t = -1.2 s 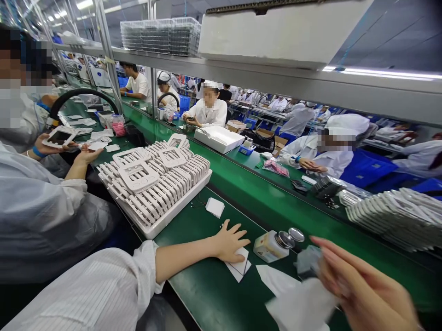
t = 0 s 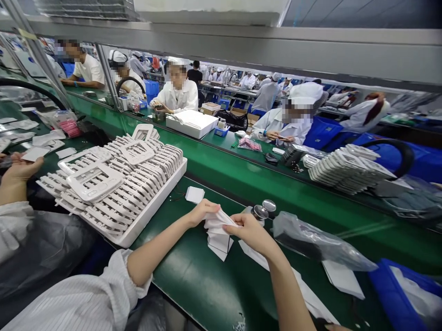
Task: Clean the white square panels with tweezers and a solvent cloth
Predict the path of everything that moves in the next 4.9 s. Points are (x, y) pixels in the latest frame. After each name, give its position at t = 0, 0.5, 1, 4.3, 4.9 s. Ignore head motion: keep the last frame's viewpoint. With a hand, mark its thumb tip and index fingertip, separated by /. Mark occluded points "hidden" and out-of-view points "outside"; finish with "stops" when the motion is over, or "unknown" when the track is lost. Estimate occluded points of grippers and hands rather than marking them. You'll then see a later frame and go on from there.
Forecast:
white square panel with black edge: (220, 246) (220, 246) (220, 246) (230, 233) (236, 230)
white cleaning cloth: (218, 226) (215, 218) (232, 226) (233, 273) (241, 268)
left hand: (219, 202)/(223, 204) (207, 189)/(214, 193) (210, 191)/(218, 193) (239, 248)/(237, 222) (236, 246)/(240, 221)
right hand: (222, 226)/(226, 231) (237, 204)/(231, 205) (247, 200)/(239, 202) (240, 226)/(222, 234) (247, 224)/(228, 225)

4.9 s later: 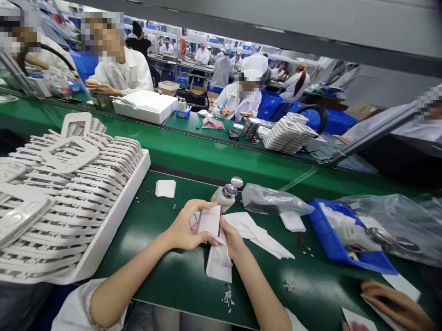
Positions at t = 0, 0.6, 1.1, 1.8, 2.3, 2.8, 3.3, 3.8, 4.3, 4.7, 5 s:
white square panel with black edge: (209, 222) (207, 221) (213, 221) (210, 263) (206, 249) (211, 252) (235, 210) (231, 226) (243, 202) (238, 207) (236, 208)
white cleaning cloth: (220, 258) (221, 257) (233, 242) (304, 289) (282, 260) (281, 269) (282, 267) (289, 228) (278, 233) (275, 233) (275, 248)
left hand: (212, 237)/(212, 211) (217, 240)/(214, 210) (221, 238)/(224, 204) (228, 250)/(226, 253) (220, 246)/(222, 257) (224, 246)/(222, 267) (231, 215)/(233, 225) (242, 219)/(244, 230) (238, 209)/(243, 208) (234, 211)/(236, 215) (243, 215)/(242, 214)
right hand: (218, 212)/(202, 217) (314, 229)/(301, 227) (220, 210)/(214, 210) (257, 244)/(259, 240) (243, 233)/(235, 230) (247, 237)/(244, 244) (261, 226)/(254, 229) (255, 215)/(252, 209) (259, 212)/(251, 212) (250, 207)/(244, 208) (250, 213)/(247, 202)

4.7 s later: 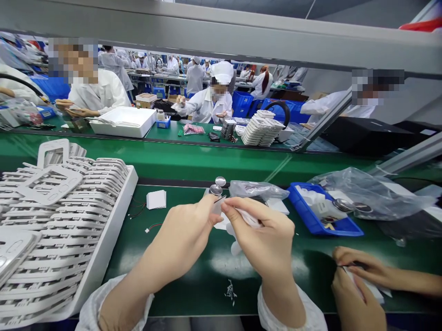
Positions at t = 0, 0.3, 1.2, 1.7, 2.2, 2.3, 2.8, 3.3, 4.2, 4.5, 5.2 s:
white square panel with black edge: (217, 207) (215, 209) (230, 223) (232, 224) (234, 225) (234, 224) (231, 221) (230, 223) (232, 217) (234, 220) (224, 202)
white cleaning cloth: (247, 223) (247, 236) (262, 246) (261, 248) (260, 248) (260, 248) (255, 244) (254, 243) (252, 239) stops
left hand: (215, 211)/(218, 214) (222, 213)/(222, 213) (212, 234)/(232, 221) (204, 236)/(230, 223) (204, 235)/(230, 224) (204, 234)/(230, 224) (206, 231)/(230, 216) (208, 228)/(232, 215) (211, 223)/(233, 214) (215, 222)/(237, 215) (214, 206)/(227, 199)
right hand: (226, 205)/(221, 207) (226, 210)/(222, 202) (243, 226)/(235, 228) (245, 226)/(235, 228) (245, 226)/(234, 230) (245, 225)/(235, 227) (242, 222)/(235, 224) (241, 222)/(235, 219) (241, 216)/(237, 218) (248, 213)/(241, 214) (242, 203)/(240, 213)

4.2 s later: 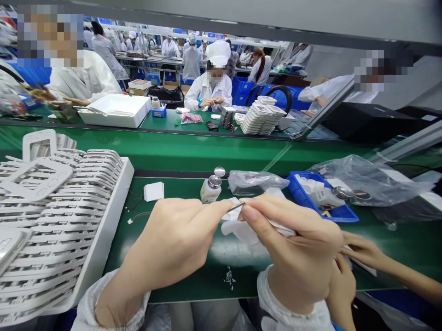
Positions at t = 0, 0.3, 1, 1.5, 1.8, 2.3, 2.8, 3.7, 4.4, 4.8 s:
white square panel with black edge: (233, 211) (235, 213) (223, 195) (224, 193) (227, 195) (221, 194) (221, 194) (223, 195) (230, 202) (226, 196)
white cleaning cloth: (254, 234) (254, 232) (255, 233) (255, 229) (253, 228) (253, 228) (251, 228) (248, 227) (258, 228) (259, 230)
left hand: (209, 217)/(234, 207) (214, 215)/(237, 208) (213, 199)/(227, 191) (220, 199)/(229, 189) (218, 203)/(233, 191) (212, 199)/(227, 189) (215, 198)/(225, 189) (220, 199)/(229, 190) (221, 207)/(234, 202) (216, 200)/(230, 193)
right hand: (242, 209)/(239, 212) (249, 205)/(243, 208) (243, 195)/(241, 206) (244, 193)/(242, 200) (246, 194)/(245, 202) (239, 194)/(236, 202) (237, 195)/(236, 201) (240, 195)/(242, 209) (250, 197)/(249, 204) (242, 200)/(240, 206)

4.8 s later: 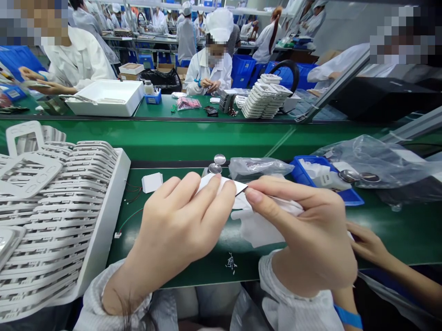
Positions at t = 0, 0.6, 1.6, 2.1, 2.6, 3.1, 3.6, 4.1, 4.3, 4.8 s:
white square panel with black edge: (224, 187) (222, 184) (230, 194) (197, 252) (196, 260) (198, 255) (205, 261) (199, 248) (199, 250) (208, 248)
white cleaning cloth: (263, 224) (262, 223) (263, 221) (291, 244) (276, 242) (269, 242) (266, 237) (286, 242) (282, 240) (269, 230)
left hand: (214, 192)/(229, 183) (216, 191)/(227, 181) (203, 198)/(229, 192) (207, 235)/(222, 226) (195, 245)/(215, 254) (195, 249)/(212, 268) (201, 248)/(218, 264) (200, 234)/(205, 251) (200, 235)/(208, 252) (205, 242)/(221, 257)
right hand: (244, 191)/(241, 197) (240, 187)/(239, 198) (248, 184)/(245, 191) (251, 228)/(247, 229) (241, 226)/(260, 220) (239, 226)/(248, 242) (260, 227)/(271, 258) (238, 229)/(266, 248) (240, 223)/(273, 246) (249, 217)/(242, 233)

